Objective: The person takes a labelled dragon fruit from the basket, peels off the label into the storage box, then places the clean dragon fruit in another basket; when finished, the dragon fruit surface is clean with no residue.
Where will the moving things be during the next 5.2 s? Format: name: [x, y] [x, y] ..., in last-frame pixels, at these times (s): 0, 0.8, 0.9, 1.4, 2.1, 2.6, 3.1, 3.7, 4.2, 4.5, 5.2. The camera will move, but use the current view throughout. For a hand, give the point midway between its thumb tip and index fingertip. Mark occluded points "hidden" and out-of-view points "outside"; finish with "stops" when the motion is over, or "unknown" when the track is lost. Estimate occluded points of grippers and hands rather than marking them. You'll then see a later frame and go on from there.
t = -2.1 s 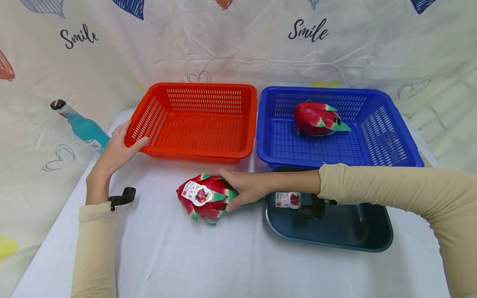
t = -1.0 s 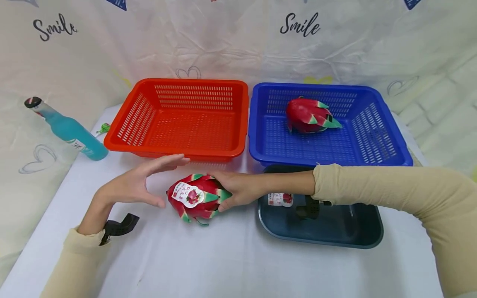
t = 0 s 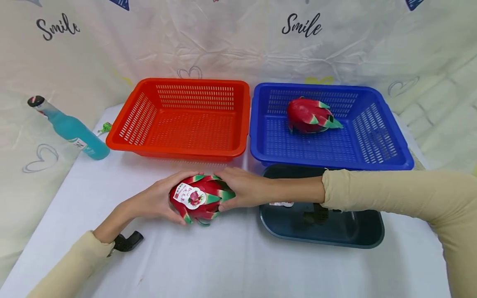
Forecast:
right hand: [221, 193] [199, 202] [196, 201] [190, 200] [184, 198] [184, 196] [184, 192] [185, 190] [184, 189] [185, 190] [187, 193]

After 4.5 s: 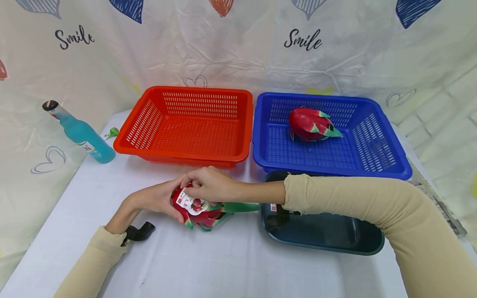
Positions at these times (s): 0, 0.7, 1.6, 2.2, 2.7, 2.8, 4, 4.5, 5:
white printed fruit label: [192, 203] [193, 205] [195, 206] [196, 207] [192, 206] [193, 207] [192, 207] [198, 208] [232, 214]
right hand: [190, 193] [191, 196] [193, 198] [195, 200] [193, 198] [193, 199] [191, 198] [197, 196] [226, 201]

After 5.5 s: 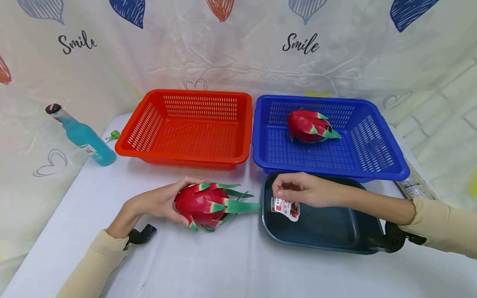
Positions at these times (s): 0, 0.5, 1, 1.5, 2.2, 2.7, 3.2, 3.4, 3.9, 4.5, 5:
white printed fruit label: [285, 209] [312, 229] [309, 230] stops
right hand: [284, 198] [309, 224] [311, 225] [314, 230] [307, 224] [308, 229] [314, 225] [323, 215] [336, 180] [362, 153] [386, 145]

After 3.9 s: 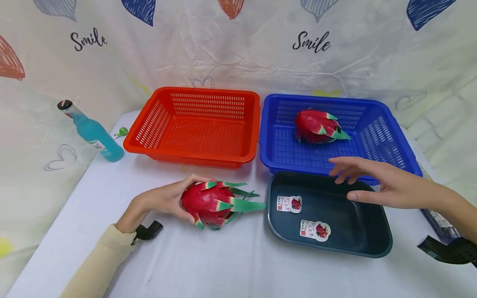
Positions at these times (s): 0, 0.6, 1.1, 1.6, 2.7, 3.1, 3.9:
dragon fruit with long green tip: [209, 204] [209, 203] [208, 203] [209, 203] [206, 203] [197, 198] [181, 188]
left hand: [208, 202] [209, 202] [209, 202] [209, 202] [209, 202] [199, 199] [177, 186]
right hand: [345, 182] [373, 155] [398, 147] [402, 154] stops

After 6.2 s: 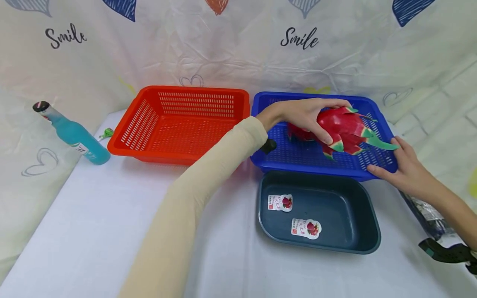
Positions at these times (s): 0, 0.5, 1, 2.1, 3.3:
dragon fruit with long green tip: [342, 129] [335, 136] [332, 147] [315, 150] [314, 150]
left hand: [349, 123] [345, 130] [344, 143] [326, 141] [332, 126]

